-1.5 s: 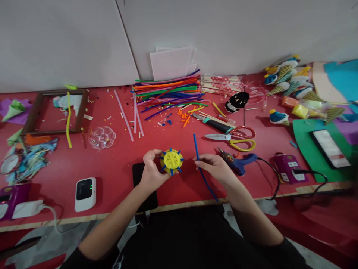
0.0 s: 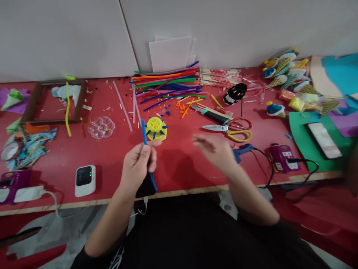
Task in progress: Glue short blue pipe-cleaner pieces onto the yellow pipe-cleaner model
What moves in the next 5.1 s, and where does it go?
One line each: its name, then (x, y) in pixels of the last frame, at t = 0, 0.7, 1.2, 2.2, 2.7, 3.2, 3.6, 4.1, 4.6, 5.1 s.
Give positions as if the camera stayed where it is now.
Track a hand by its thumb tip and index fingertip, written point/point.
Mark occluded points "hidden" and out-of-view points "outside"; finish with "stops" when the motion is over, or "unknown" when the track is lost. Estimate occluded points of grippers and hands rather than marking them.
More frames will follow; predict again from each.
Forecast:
long blue pipe cleaner: (148, 155) (163, 170) (166, 154) (170, 156) (171, 157) (171, 157) (170, 156) (166, 165) (174, 160) (187, 125)
scissors with yellow and red handles: (227, 129) (235, 126) (207, 163) (200, 164) (200, 158) (199, 157) (203, 157) (197, 156) stops
short blue pipe-cleaner pieces: hidden hidden hidden hidden hidden (204, 117) (204, 117) (204, 117) (205, 117) (207, 110)
left hand: (151, 145)/(160, 147) (171, 156)/(169, 156) (173, 152)/(173, 156) (172, 154)/(176, 151) (174, 155)/(176, 154) (174, 156)/(176, 154) (173, 154)/(175, 151) (171, 151)/(170, 151) (174, 149)/(174, 153) (179, 150)/(186, 156)
right hand: (195, 145)/(191, 141) (237, 129)/(242, 126) (201, 174)/(221, 185) (194, 170)/(213, 180) (194, 165)/(216, 173) (194, 164)/(215, 171) (198, 165)/(218, 173) (203, 168)/(209, 168) (207, 123)/(205, 121) (210, 112)/(205, 112)

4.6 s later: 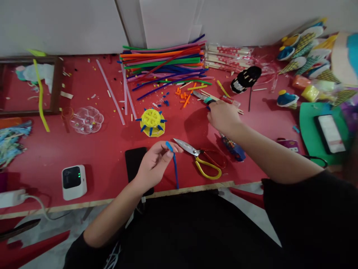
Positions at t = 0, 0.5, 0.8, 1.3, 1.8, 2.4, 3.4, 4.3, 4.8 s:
long blue pipe cleaner: (175, 163) (193, 124) (188, 124) (177, 120) (174, 120) (186, 127) (181, 122) (183, 128) (189, 134)
scissors with yellow and red handles: (197, 153) (197, 153) (197, 153) (197, 153) (197, 153) (197, 153) (197, 153) (212, 170) (210, 179)
short blue pipe-cleaner pieces: (209, 109) (215, 101) (209, 127) (186, 160) (186, 159) (185, 162) (182, 158) (174, 157) (178, 159)
left hand: (174, 150)/(175, 154) (184, 158)/(192, 163) (192, 152)/(186, 148) (186, 148)/(184, 147) (187, 151)/(183, 150) (190, 154)/(186, 156) (187, 157)/(183, 158) (179, 158)/(175, 157) (180, 163)/(180, 162)
right hand: (210, 114)/(208, 113) (217, 103)/(210, 103) (207, 135)/(200, 131) (185, 157)/(183, 157) (183, 162)/(183, 160) (183, 166)/(187, 158) (186, 164)/(182, 163) (208, 180)/(220, 184) (207, 190)/(216, 191)

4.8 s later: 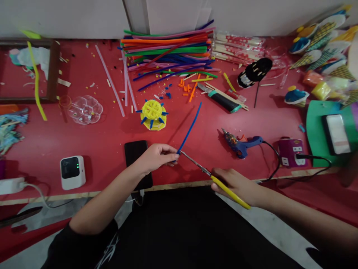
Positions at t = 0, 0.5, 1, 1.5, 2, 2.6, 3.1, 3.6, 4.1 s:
long blue pipe cleaner: (191, 129) (191, 132) (191, 131) (194, 116) (194, 116) (190, 123) (187, 112) (178, 116) (182, 119)
scissors with yellow and red handles: (209, 174) (208, 174) (207, 173) (207, 172) (196, 159) stops
short blue pipe-cleaner pieces: (178, 153) (178, 155) (178, 155) (177, 156) (172, 143) (171, 140) (176, 146) stops
left hand: (179, 157)/(180, 156) (178, 158)/(179, 160) (178, 157)/(179, 159) (178, 158)/(178, 161) (178, 145)/(173, 147) (175, 142)/(171, 144) (184, 150)/(177, 148) (182, 153)/(177, 153) (184, 151)/(181, 150)
right hand: (206, 186)/(215, 187) (204, 185)/(213, 186) (203, 184)/(212, 187) (202, 181)/(213, 183) (205, 161)/(199, 159) (184, 139)/(178, 139) (184, 148)/(174, 147) (180, 159)/(170, 141) (178, 157)/(172, 144)

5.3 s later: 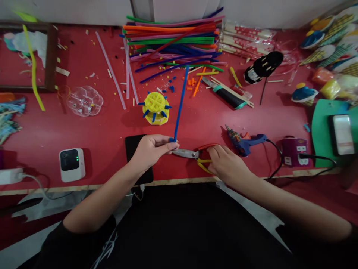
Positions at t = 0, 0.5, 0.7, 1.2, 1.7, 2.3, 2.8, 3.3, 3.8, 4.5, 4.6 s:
long blue pipe cleaner: (181, 107) (188, 114) (194, 119) (193, 123) (192, 126) (196, 109) (197, 109) (185, 119) (186, 120) (181, 121) (181, 121)
scissors with yellow and red handles: (197, 155) (217, 162) (215, 163) (214, 164) (214, 165) (205, 159) (199, 160) stops
short blue pipe-cleaner pieces: (172, 140) (173, 143) (176, 145) (179, 149) (181, 149) (169, 139) (174, 138) (172, 139) (177, 144) stops
left hand: (179, 146)/(177, 144) (181, 148)/(177, 146) (182, 151)/(180, 151) (184, 154)/(182, 155) (184, 154)/(184, 156) (178, 147)/(174, 145) (179, 142)/(177, 142) (178, 142)/(174, 144) (187, 149)/(180, 151) (187, 149)/(181, 150) (187, 149)/(183, 149)
right hand: (213, 160)/(208, 159) (211, 174)/(223, 171) (209, 174)/(223, 172) (209, 174)/(225, 174) (208, 175)/(224, 177) (208, 169)/(214, 160) (193, 122)/(188, 121) (183, 136)/(179, 137) (184, 144)/(179, 147) (178, 153)/(171, 144) (178, 153)/(172, 144)

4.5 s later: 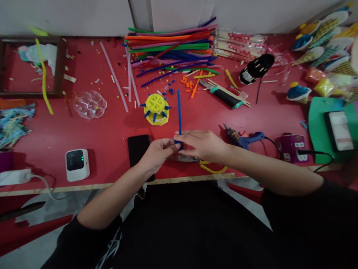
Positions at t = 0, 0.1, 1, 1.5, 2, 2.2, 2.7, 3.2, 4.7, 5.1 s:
long blue pipe cleaner: (180, 120) (180, 120) (183, 109) (189, 123) (192, 129) (189, 127) (194, 131) (190, 119) (184, 119) (181, 119)
scissors with yellow and red handles: (198, 158) (198, 158) (198, 158) (215, 158) (212, 161) (211, 162) (211, 163) (210, 161) (195, 153) (195, 153)
short blue pipe-cleaner pieces: (177, 142) (177, 142) (175, 138) (177, 143) (180, 148) (180, 148) (181, 150) (180, 149) (176, 140) (176, 139)
left hand: (187, 147)/(182, 148) (187, 146)/(183, 147) (183, 141)/(181, 141) (184, 150)/(181, 150) (184, 154)/(184, 155) (185, 154)/(185, 156) (185, 156)/(186, 157) (185, 154)/(184, 156) (181, 144)/(179, 145) (185, 142)/(181, 144)
right hand: (178, 152)/(172, 143) (179, 151)/(173, 143) (215, 161)/(207, 158) (210, 170)/(223, 169) (208, 172)/(220, 171) (206, 174)/(218, 171) (208, 173)/(219, 173) (204, 169)/(217, 173) (188, 142)/(179, 142) (186, 144)/(177, 137)

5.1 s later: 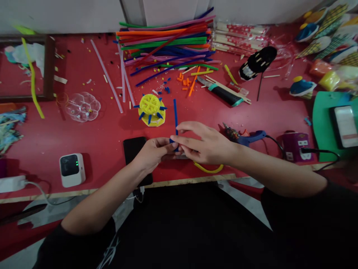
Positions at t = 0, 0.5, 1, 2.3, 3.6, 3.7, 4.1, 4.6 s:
long blue pipe cleaner: (176, 122) (173, 123) (172, 123) (181, 126) (176, 125) (176, 125) (176, 125) (169, 128)
scissors with yellow and red handles: (193, 157) (193, 157) (193, 157) (213, 161) (211, 159) (210, 161) (193, 157) (191, 157)
short blue pipe-cleaner pieces: (172, 141) (174, 142) (173, 142) (173, 144) (174, 146) (171, 143) (167, 135) (160, 130)
left hand: (182, 144)/(178, 147) (182, 146)/(181, 146) (183, 148)/(179, 146) (178, 152)/(178, 150) (180, 152)/(178, 152) (178, 148)/(175, 148) (174, 138)/(171, 137) (168, 132)/(165, 130)
right hand: (183, 147)/(173, 140) (179, 153)/(170, 144) (189, 151)/(187, 134) (210, 174)/(223, 174) (205, 171)/(223, 174) (205, 170)/(221, 170) (204, 157)/(197, 155) (176, 130)/(171, 128)

